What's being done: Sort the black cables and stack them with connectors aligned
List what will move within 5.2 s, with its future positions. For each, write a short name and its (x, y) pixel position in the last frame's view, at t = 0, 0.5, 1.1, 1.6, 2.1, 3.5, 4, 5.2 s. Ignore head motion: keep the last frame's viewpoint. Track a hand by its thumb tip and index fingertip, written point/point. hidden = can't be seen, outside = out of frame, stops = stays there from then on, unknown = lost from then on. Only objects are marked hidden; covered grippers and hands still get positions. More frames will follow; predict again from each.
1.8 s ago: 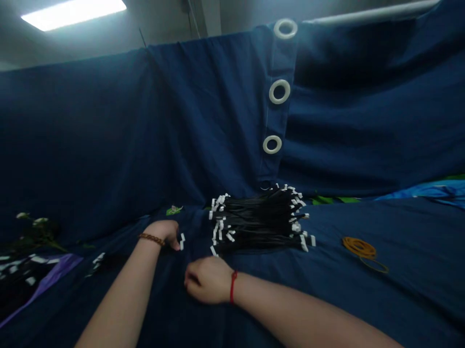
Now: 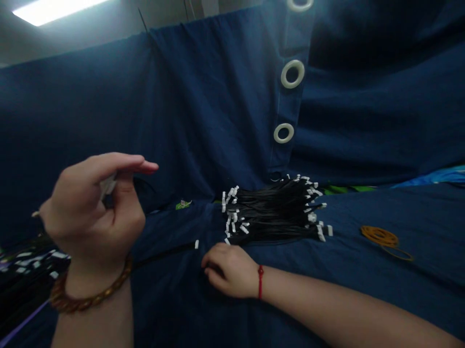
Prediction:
black multi-strand cable with white connectors: (142, 189) (221, 230) (248, 284) (233, 268) (234, 272) (261, 310) (253, 293) (262, 313)
left hand: (139, 186)/(138, 156) (179, 171)/(174, 162) (238, 267)/(237, 256) (225, 258)/(221, 243) (223, 258)/(219, 243) (272, 326)/(269, 325) (253, 309)/(250, 318) (257, 294)/(252, 273)
right hand: (211, 272)/(205, 268) (226, 272)/(214, 279) outside/(264, 342) (292, 323)/(268, 314) (293, 328)/(289, 325) (297, 319)/(291, 325) (304, 300)/(300, 302) (295, 300)/(290, 307)

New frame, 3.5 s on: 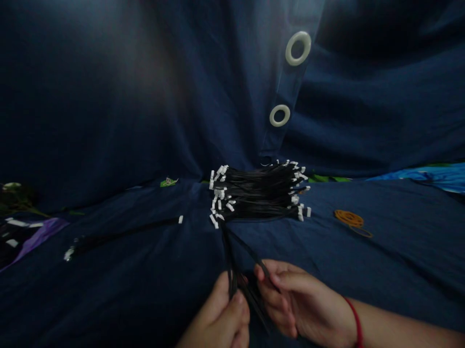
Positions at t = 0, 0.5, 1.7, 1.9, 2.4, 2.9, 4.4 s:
black multi-strand cable with white connectors: (240, 271) (233, 258) (241, 273) (242, 273) (237, 274) (239, 278) (220, 280)
left hand: (248, 286)/(245, 287) (232, 271)/(228, 281) (236, 261)/(233, 244) (240, 264)/(235, 246) (230, 258)/(231, 255) (231, 265)/(241, 269) (235, 270)/(226, 259)
right hand: (272, 278)/(266, 284) (280, 263)/(276, 265) (272, 264)/(267, 270) (270, 267)/(264, 272) (269, 267)/(264, 273) (266, 270)/(262, 279) (249, 334)/(229, 329)

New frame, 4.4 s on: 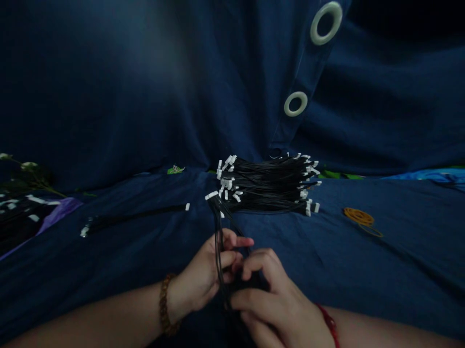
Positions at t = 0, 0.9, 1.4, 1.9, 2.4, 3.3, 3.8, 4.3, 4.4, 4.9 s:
black multi-strand cable with white connectors: (227, 266) (241, 261) (240, 263) (237, 265) (230, 270) (229, 271) (225, 278) (215, 272) (220, 267) (226, 253)
left hand: (242, 257)/(232, 247) (245, 258)/(243, 247) (240, 251)/(246, 235) (229, 242)/(228, 235) (240, 246)/(236, 247) (225, 227)/(222, 250) (224, 226)/(220, 228) (212, 217)/(206, 214) (210, 218)/(206, 216) (218, 223)/(214, 221)
right hand: (255, 316)/(235, 310) (244, 248)/(242, 249) (238, 253)/(245, 258) (251, 238)/(249, 250) (242, 306)/(234, 299) (294, 319)/(305, 340) unknown

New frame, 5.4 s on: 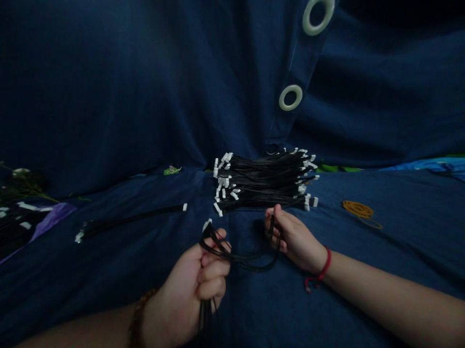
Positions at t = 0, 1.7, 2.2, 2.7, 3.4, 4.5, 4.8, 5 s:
black multi-strand cable with white connectors: (232, 261) (243, 284) (263, 258) (262, 265) (261, 277) (250, 272) (247, 278) (248, 275)
right hand: (273, 203)/(266, 217) (244, 241)/(249, 241) (261, 205)/(270, 210) (250, 222)/(259, 227) (249, 231)/(255, 229) (250, 224)/(259, 227) (245, 231)/(252, 231) (242, 230)/(244, 228)

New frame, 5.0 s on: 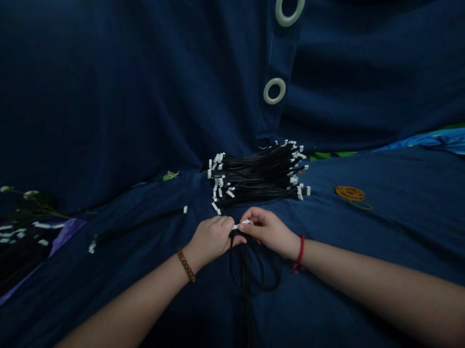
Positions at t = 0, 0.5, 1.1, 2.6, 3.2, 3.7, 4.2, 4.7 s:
black multi-strand cable with white connectors: (247, 266) (266, 271) (267, 282) (274, 286) (274, 282) (269, 283) (263, 287) (262, 287)
left hand: (245, 238)/(230, 231) (253, 238)/(237, 238) (256, 247)/(238, 242) (250, 239)/(243, 253) (246, 242)/(245, 245) (247, 239)/(247, 243) (246, 239)/(246, 243) (245, 239)/(243, 243)
right hand: (238, 226)/(240, 224) (249, 216)/(246, 225) (248, 233)/(248, 235) (247, 244)/(254, 250) (248, 236)/(251, 242) (244, 239)/(249, 238) (252, 261)/(245, 243) (247, 265)/(243, 242)

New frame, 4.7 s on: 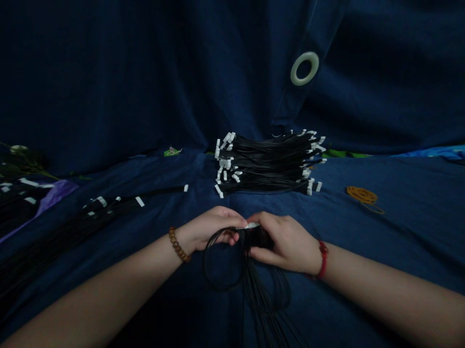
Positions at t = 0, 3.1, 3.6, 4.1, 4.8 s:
black multi-strand cable with white connectors: (253, 273) (254, 269) (254, 269) (258, 264) (249, 270)

